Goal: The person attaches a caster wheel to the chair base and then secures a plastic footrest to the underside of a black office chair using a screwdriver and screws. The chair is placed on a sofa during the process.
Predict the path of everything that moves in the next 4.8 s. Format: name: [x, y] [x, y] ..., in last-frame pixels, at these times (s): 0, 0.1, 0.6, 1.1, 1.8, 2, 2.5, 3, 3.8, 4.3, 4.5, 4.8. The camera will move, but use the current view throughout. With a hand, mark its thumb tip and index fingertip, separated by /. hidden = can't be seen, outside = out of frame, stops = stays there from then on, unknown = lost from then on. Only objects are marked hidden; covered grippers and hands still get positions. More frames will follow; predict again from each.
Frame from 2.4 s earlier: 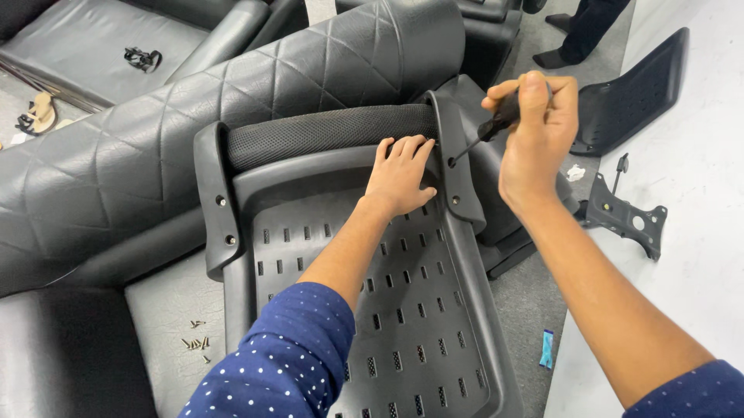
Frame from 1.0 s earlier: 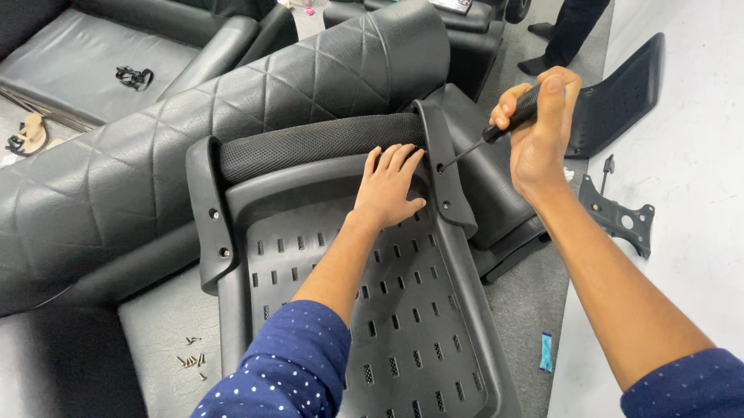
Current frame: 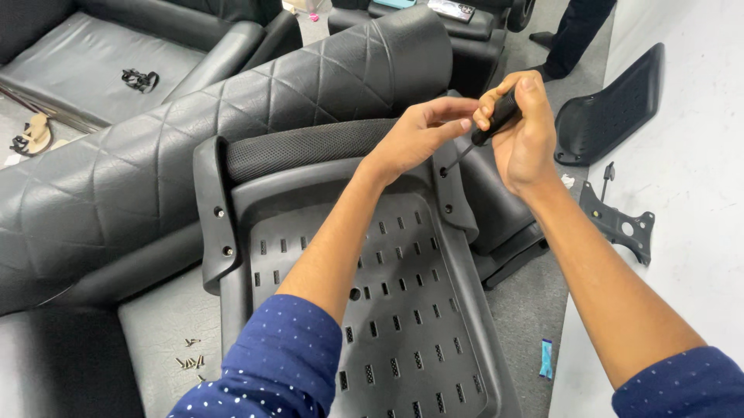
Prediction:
left hand: [464, 127]/[475, 109] [442, 140]/[439, 120] [413, 194]/[409, 150] [415, 203]/[409, 147] [417, 202]/[411, 147] [417, 202]/[410, 147] [419, 201]/[411, 147] [419, 202]/[413, 148] [421, 202]/[414, 148] [421, 201]/[414, 147] [424, 198]/[417, 149] [431, 173]/[416, 152]
right hand: [529, 79]/[505, 91] [536, 72]/[511, 85] [505, 82]/[494, 88] [526, 76]/[508, 85] [510, 70]/[508, 82] [522, 83]/[498, 88] [526, 71]/[515, 87] [520, 84]/[516, 93] [522, 63]/[520, 80] [535, 72]/[511, 84] [527, 67]/[525, 77] [547, 71]/[511, 75]

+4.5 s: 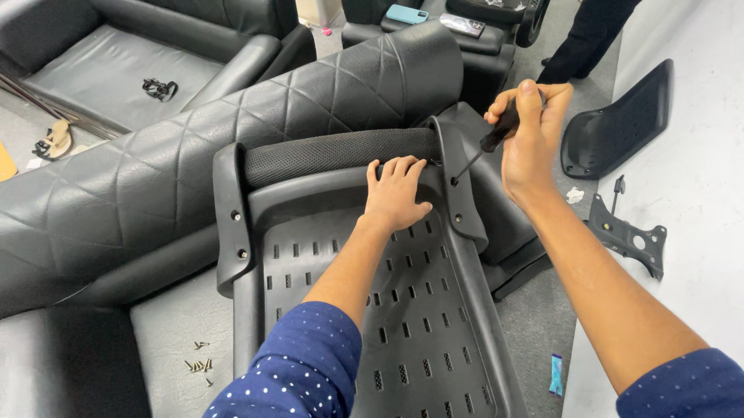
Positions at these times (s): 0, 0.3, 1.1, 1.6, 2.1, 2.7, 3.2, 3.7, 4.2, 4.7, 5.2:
black-handled screwdriver: [493, 139] [493, 136] [478, 143] [479, 147] [483, 147] [476, 144] [475, 155] [478, 155] [471, 156] [470, 149] [478, 150]
left hand: [428, 209]/[421, 161] [435, 184]/[421, 163] [444, 169]/[413, 172] [442, 167]/[409, 177] [441, 167]/[409, 174] [440, 162]/[404, 181] [440, 170]/[407, 176] [441, 170]/[406, 184] [439, 166]/[405, 180] stops
right hand: [530, 84]/[528, 94] [549, 89]/[514, 92] [518, 101]/[491, 102] [517, 97]/[511, 104] [536, 104]/[513, 106] [535, 90]/[493, 101] [523, 104]/[499, 112] [522, 103]/[513, 110] [503, 109]/[498, 112] [511, 103]/[477, 109] [519, 101]/[507, 106]

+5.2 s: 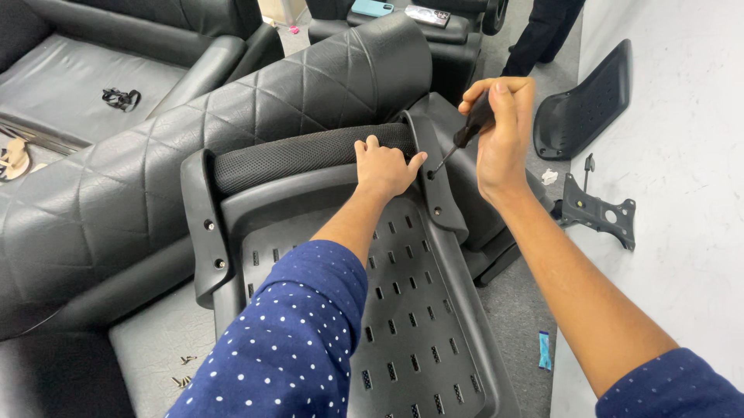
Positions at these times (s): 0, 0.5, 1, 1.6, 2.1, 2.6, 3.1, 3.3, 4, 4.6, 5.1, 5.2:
right hand: [500, 84]/[489, 90] [501, 78]/[499, 88] [519, 79]/[492, 84] [508, 88]/[500, 94] [501, 84]/[497, 93] [518, 84]/[490, 91] [477, 104]/[478, 111] [488, 88]/[489, 99] [510, 81]/[498, 90] [490, 90]/[481, 87] [505, 82]/[484, 87] [492, 86]/[491, 89]

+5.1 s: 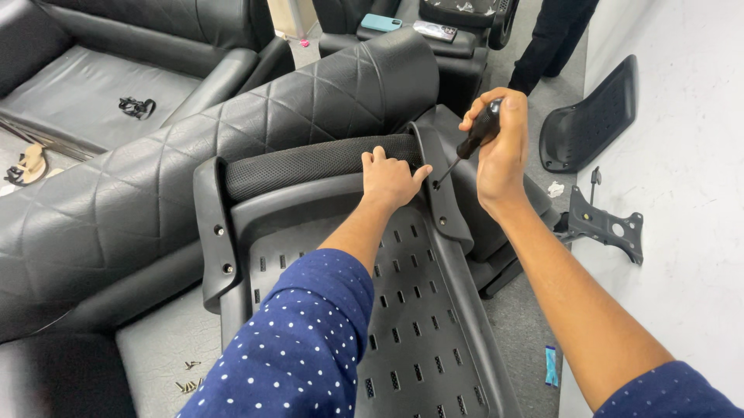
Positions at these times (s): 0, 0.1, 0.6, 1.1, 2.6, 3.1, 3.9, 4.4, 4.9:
black-handled screwdriver: [470, 144] [466, 148] [471, 143] [463, 162] [472, 147] [460, 149] [473, 149] stops
right hand: [507, 98]/[487, 102] [494, 102]/[493, 104] [510, 89]/[487, 100] [479, 118]/[479, 128] [523, 95]/[493, 105] [494, 100]/[477, 107] [523, 100]/[495, 114] [512, 101]/[510, 108] [518, 103]/[491, 108]

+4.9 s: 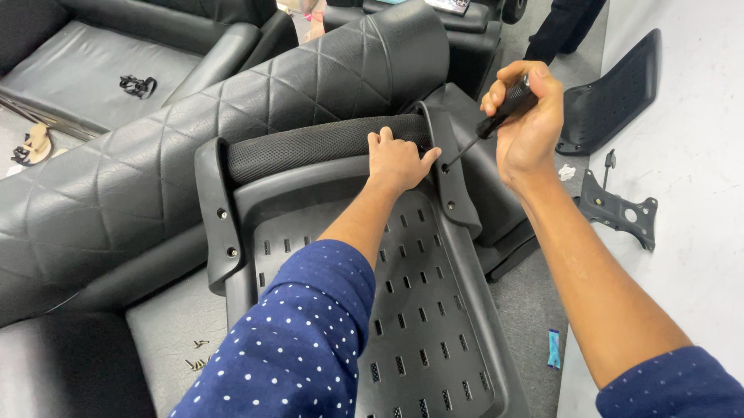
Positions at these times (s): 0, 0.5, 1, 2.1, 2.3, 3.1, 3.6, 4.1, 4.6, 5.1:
right hand: [539, 72]/[509, 78] [534, 61]/[509, 79] [539, 61]/[525, 76] [533, 61]/[524, 80] [548, 58]/[510, 73] [548, 57]/[539, 74] [525, 71]/[513, 86] [549, 65]/[525, 77] [556, 62]/[514, 67] [543, 60]/[542, 61]

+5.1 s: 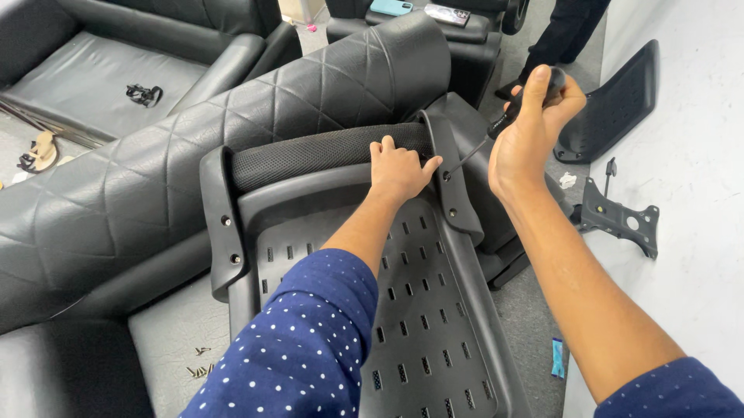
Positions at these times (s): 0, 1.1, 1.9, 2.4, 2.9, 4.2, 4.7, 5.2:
black-handled screwdriver: [500, 125] [487, 142] [484, 135] [484, 135] [489, 132] [491, 132] [465, 140] [488, 137]
left hand: [439, 159]/[406, 178] [439, 160]/[407, 179] [439, 160]/[407, 177] [437, 164]/[408, 177] [426, 169]/[409, 169] stops
right hand: [545, 73]/[544, 74] [534, 89]/[510, 104] [530, 83]/[512, 103] [523, 78]/[513, 91] [544, 73]/[519, 84] [540, 67]/[508, 90] [500, 98]/[468, 110] [538, 81]/[521, 97]

